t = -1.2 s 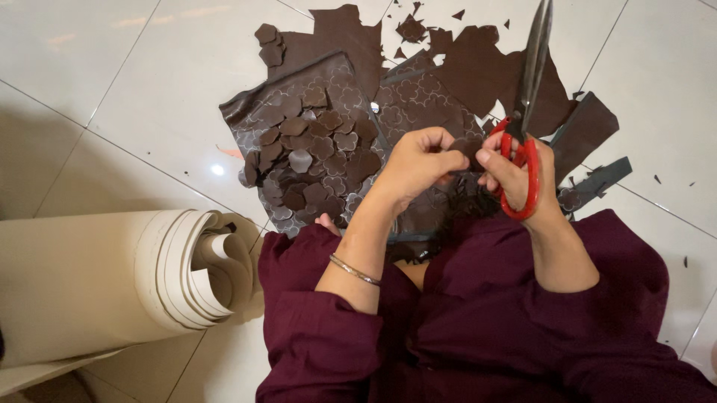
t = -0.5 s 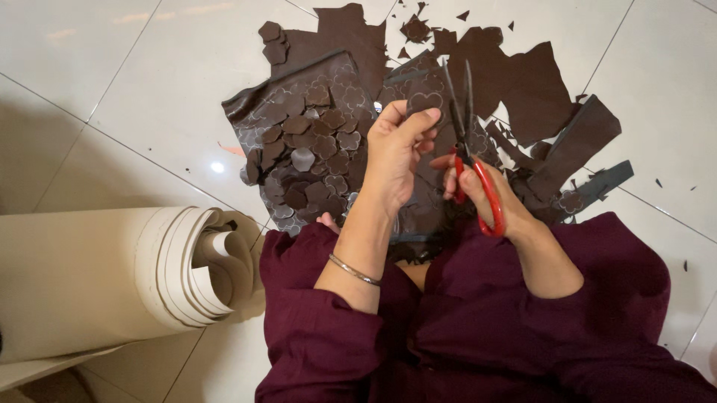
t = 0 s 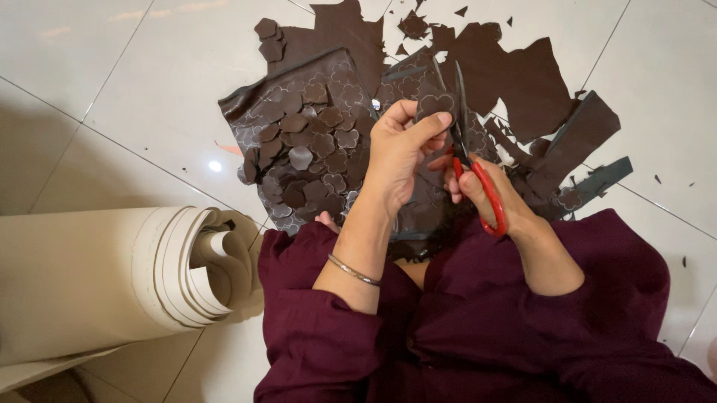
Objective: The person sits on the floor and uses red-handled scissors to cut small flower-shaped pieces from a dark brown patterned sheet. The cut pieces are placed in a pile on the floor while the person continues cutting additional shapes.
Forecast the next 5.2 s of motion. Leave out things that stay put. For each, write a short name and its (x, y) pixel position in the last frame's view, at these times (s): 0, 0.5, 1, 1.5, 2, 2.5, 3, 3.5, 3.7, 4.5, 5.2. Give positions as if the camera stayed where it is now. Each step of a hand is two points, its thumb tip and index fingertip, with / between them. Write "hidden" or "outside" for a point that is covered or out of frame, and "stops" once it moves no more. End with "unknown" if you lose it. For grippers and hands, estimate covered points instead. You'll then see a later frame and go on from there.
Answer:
left hand: (444, 115)/(432, 113) (447, 116)/(436, 114) (444, 115)/(434, 112) (442, 112)/(431, 110) (436, 113)/(428, 109) (439, 117)/(438, 121) (445, 115)/(433, 130) (445, 117)/(432, 132) (445, 116)/(430, 134) (441, 112)/(433, 128) (431, 107)/(427, 115)
right hand: (466, 172)/(434, 170) (477, 173)/(437, 175) (482, 174)/(452, 185) (484, 172)/(457, 190) (481, 173)/(460, 195) (482, 173)/(442, 173) (491, 178)/(448, 181) (503, 181)/(473, 196) (498, 180)/(472, 195) (497, 177)/(472, 195) (494, 175)/(481, 199)

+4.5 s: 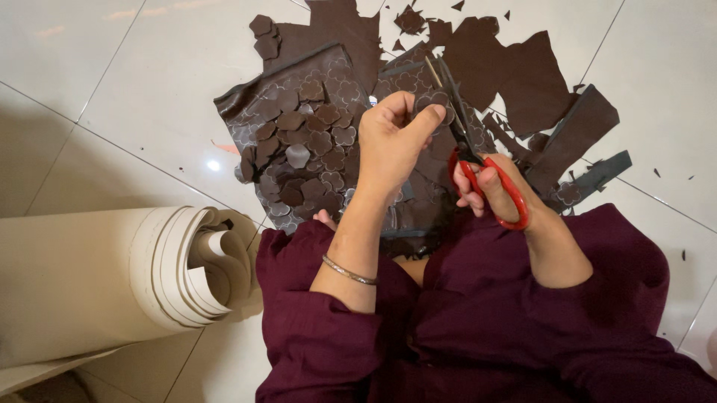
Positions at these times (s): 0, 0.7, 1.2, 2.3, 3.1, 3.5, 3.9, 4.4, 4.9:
red-handled scissors: (465, 146) (467, 145) (472, 146) (475, 146) (477, 145) (478, 146) (479, 148) (486, 147) (486, 155)
small brown flower-outlined piece: (434, 106) (422, 103) (430, 101) (437, 106) (434, 106) (434, 106) (433, 109) (434, 110) (438, 125)
left hand: (439, 107)/(431, 124) (429, 102)/(424, 111) (435, 109)/(433, 108) (446, 109)/(436, 126) (444, 109)/(436, 124) (444, 108)/(436, 123) (442, 112)/(435, 125) (442, 116)/(432, 128) (444, 134)/(432, 143)
right hand: (495, 173)/(470, 191) (492, 171)/(480, 195) (488, 170)/(453, 174) (507, 171)/(457, 184) (518, 168)/(475, 194) (517, 165)/(479, 196) (518, 167)/(482, 200) (520, 168)/(474, 186) (514, 175)/(476, 191)

